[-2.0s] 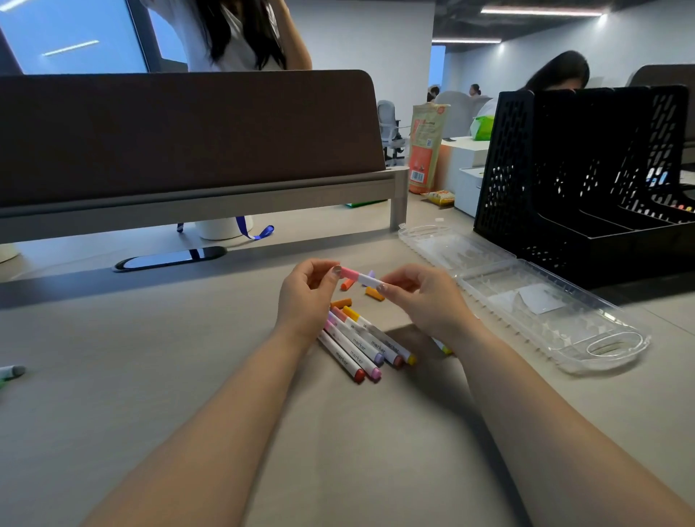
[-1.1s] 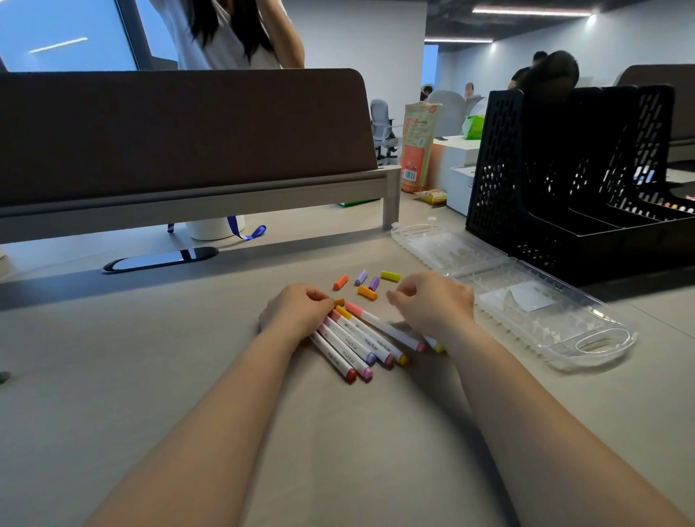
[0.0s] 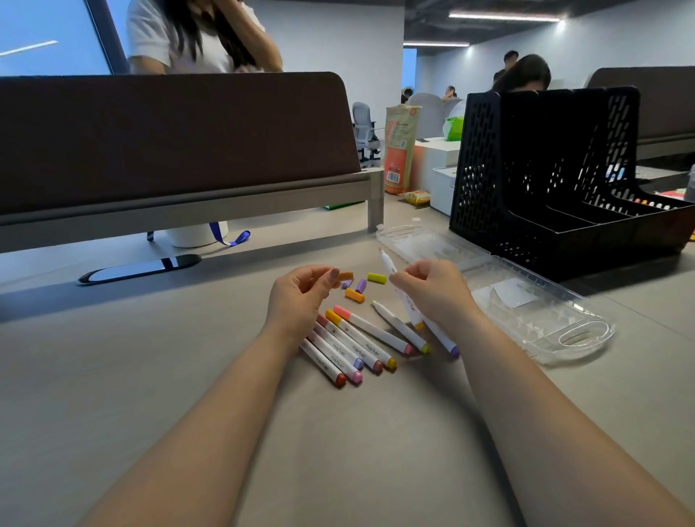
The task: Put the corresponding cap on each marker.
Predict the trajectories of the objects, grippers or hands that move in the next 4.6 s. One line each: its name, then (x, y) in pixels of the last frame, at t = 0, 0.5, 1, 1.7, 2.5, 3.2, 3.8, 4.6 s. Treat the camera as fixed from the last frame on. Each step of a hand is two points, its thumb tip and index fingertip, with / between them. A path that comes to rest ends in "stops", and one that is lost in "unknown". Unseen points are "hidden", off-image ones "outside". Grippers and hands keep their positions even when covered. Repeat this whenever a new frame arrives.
ochre marker: (403, 290) (381, 274) (379, 275) (381, 270) (368, 282) (373, 316) (378, 330) (378, 330)
ochre cap: (344, 276) (338, 268) (334, 266) (327, 260) (338, 273) (348, 307) stops
yellow-green marker: (402, 327) (402, 327) (402, 327) (402, 327) (402, 327) (401, 328) (400, 328) (436, 270)
left hand: (331, 269)/(335, 265) (320, 263)/(326, 256) (319, 262)/(323, 258) (321, 265)/(329, 238) (326, 262)/(324, 261) (312, 265)/(311, 253) (305, 275)/(308, 269) (381, 273)/(387, 265)
right hand: (390, 272)/(393, 286) (382, 275)/(380, 274) (380, 275)/(378, 275) (381, 269)/(377, 269) (365, 282)/(368, 280) (363, 296)/(373, 306) (386, 298)/(404, 305) (432, 249)/(426, 263)

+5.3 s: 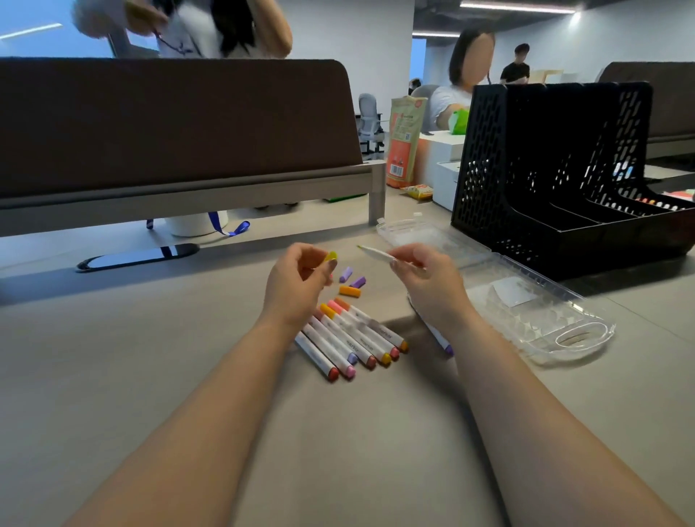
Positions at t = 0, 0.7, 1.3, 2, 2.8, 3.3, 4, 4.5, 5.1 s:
yellow-green marker: (387, 256) (374, 272) (377, 307) (384, 321) stops
yellow-green cap: (331, 256) (347, 271) (355, 300) stops
purple marker: (432, 329) hidden hidden (433, 323) (416, 279) (418, 277) (412, 263) (414, 270) (373, 273)
purple cap: (358, 283) (358, 283) (358, 283) (358, 283) (358, 283) (359, 282) (377, 281) (368, 273) (335, 260)
left hand: (334, 258)/(327, 252) (346, 270)/(350, 260) (320, 256)/(320, 249) (312, 265)/(317, 260) (334, 260)/(334, 257) (359, 264)/(343, 268) (377, 286)/(376, 280) (364, 273)/(368, 265) (318, 254)/(335, 249)
right hand: (389, 256)/(382, 252) (381, 265)/(372, 265) (375, 291)/(383, 298) (407, 299)/(424, 301) (413, 254)/(409, 258) (416, 254)/(413, 257) (420, 246)/(425, 240) (410, 248)/(411, 236) (369, 274)/(367, 265)

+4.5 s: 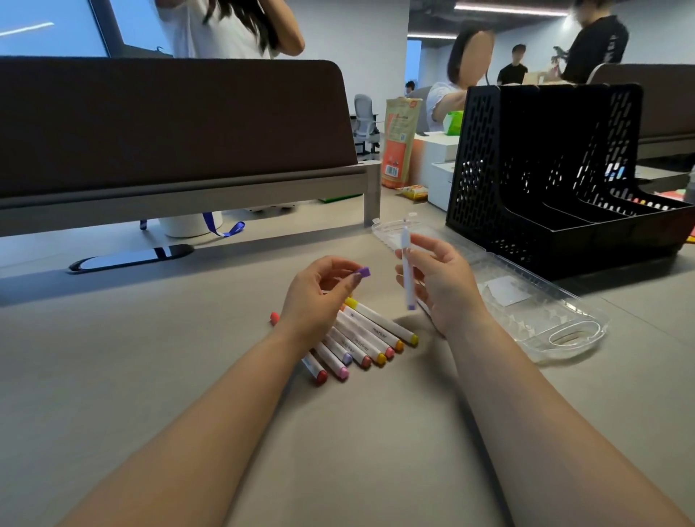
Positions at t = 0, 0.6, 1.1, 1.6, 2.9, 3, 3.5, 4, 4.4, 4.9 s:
purple marker: (408, 269) (367, 273) (366, 280) (380, 294) (386, 318) stops
purple cap: (363, 273) (330, 260) (340, 267) (360, 282) (357, 299) stops
lavender marker: hidden hidden hidden hidden (402, 269) (400, 269) (374, 269) (361, 278) (357, 280) (390, 311)
lavender cap: (343, 275) (343, 275) (343, 275) (343, 275) (351, 276) (351, 275) (321, 267) (334, 276) (329, 272) (361, 294)
left hand: (359, 273)/(363, 265) (312, 255)/(329, 249) (324, 255)/(326, 251) (327, 262)/(333, 252) (357, 270)/(334, 277) (356, 269)/(337, 277) (315, 266)/(315, 263) (318, 272)/(327, 264) (317, 266)/(321, 252) (296, 267)/(299, 259)
right hand: (405, 248)/(406, 237) (363, 274)/(362, 265) (353, 281)/(353, 274) (372, 287)/(376, 286) (403, 262)/(409, 269) (403, 261)/(408, 267) (380, 267)/(374, 263) (369, 275)/(362, 272) (356, 281)/(354, 281) (394, 273)/(398, 289)

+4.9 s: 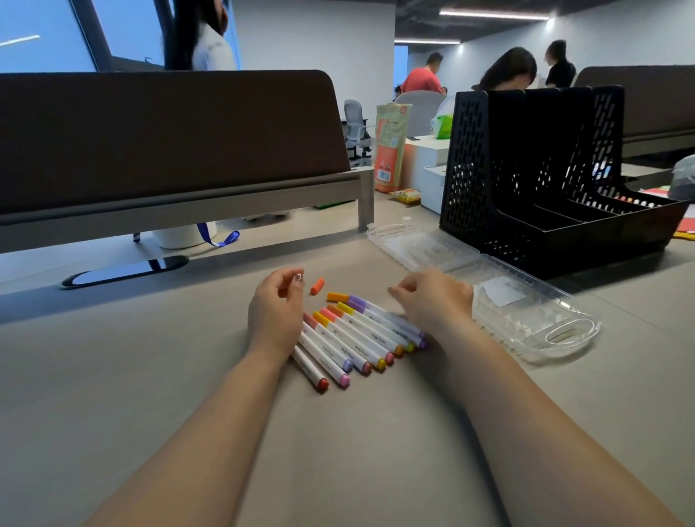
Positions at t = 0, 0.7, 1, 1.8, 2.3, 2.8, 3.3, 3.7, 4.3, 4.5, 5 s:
orange marker: (445, 316) (432, 304) (438, 322) (402, 282) (403, 277) (375, 275) (379, 268) (380, 269) (369, 284) (367, 284) (373, 285)
orange cap: (338, 298) (338, 298) (338, 298) (340, 296) (342, 289) (328, 264) (341, 265) (339, 262) (330, 269) (334, 270) (353, 272)
left hand: (293, 276)/(295, 267) (300, 280)/(302, 270) (301, 281)/(303, 272) (332, 284)/(336, 279) (341, 282)/(338, 283) (317, 260)/(326, 259) (337, 272)/(345, 257) (341, 263)/(340, 256) (321, 260)/(323, 260) (326, 261)/(326, 259) (339, 267)/(342, 253)
right hand: (391, 278)/(395, 294) (428, 294)/(434, 291) (427, 294)/(439, 288) (408, 257)/(404, 264) (411, 253)/(405, 258) (372, 276)/(368, 272) (373, 269)/(370, 266) (374, 268)/(371, 266) (364, 285)/(365, 282) (363, 288)/(366, 284) (365, 281)/(370, 284)

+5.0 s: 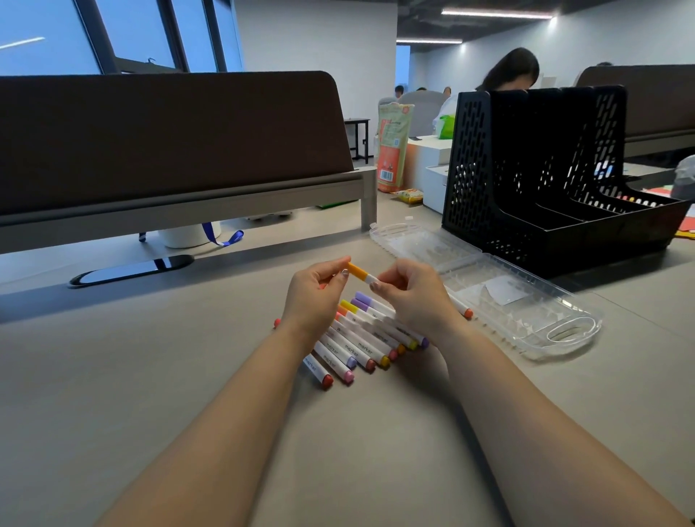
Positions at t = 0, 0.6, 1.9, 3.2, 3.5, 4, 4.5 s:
orange marker: (377, 284) (371, 306) (397, 310) stops
orange cap: (356, 271) (347, 270) (369, 294) stops
red-orange marker: (456, 303) hidden (436, 285) (388, 269) (380, 263) (365, 274) (361, 278)
red-orange cap: hidden hidden hidden (351, 271) (340, 263) (329, 263) (335, 268)
left hand: (343, 266)/(346, 251) (337, 262)/(342, 257) (326, 283)/(328, 283) (342, 267)/(345, 267) (329, 265)/(331, 254) (319, 264)/(322, 253) (324, 261)/(323, 259)
right hand: (369, 280)/(373, 282) (361, 283)/(359, 286) (445, 285)/(446, 279) (392, 256)/(371, 269) (380, 264)/(377, 264) (370, 275)/(370, 272) (362, 277)/(362, 279)

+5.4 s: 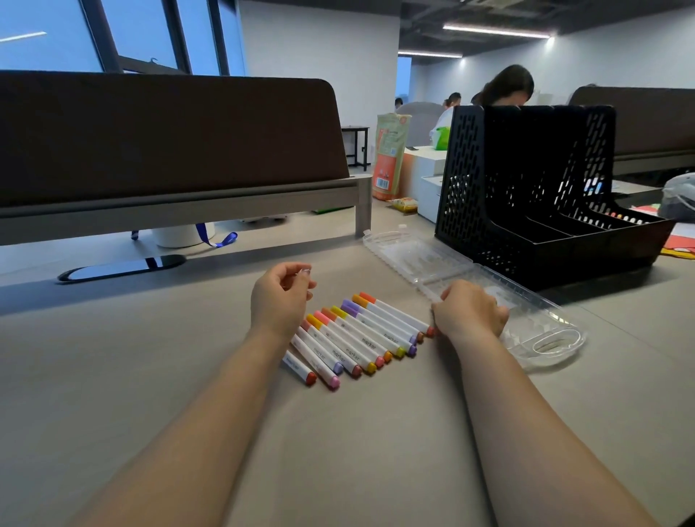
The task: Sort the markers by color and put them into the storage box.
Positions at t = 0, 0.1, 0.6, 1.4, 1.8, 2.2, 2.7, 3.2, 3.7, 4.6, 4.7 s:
clear plastic storage box: (471, 290) (471, 289) (363, 252) (165, 296) (166, 315) (173, 330) stops
red marker: (289, 360) (289, 360) (289, 360) (289, 360) (289, 360) (289, 360) (289, 360) (300, 369) (283, 370) (178, 294) (186, 292)
light pink marker: (311, 358) (311, 358) (311, 358) (311, 358) (311, 358) (311, 358) (311, 358) (311, 358) (311, 358) (259, 287) (245, 288)
left hand: (299, 267)/(303, 262) (300, 266)/(304, 262) (268, 261)/(260, 228) (114, 313)/(123, 315) (107, 343)/(123, 343) (118, 351)/(128, 344) (263, 342)/(245, 365) (291, 337)/(265, 363) (275, 354)/(272, 365) (176, 279)/(178, 290) (187, 282)/(184, 285)
right hand: (447, 304)/(447, 296) (451, 301)/(445, 296) (375, 257)/(367, 257) (230, 291)/(222, 294) (244, 313)/(226, 316) (254, 306)/(243, 301) (316, 312)/(317, 311) (341, 307)/(346, 310) (335, 331)/(343, 330) (249, 265)/(251, 287) (238, 272)/(238, 288)

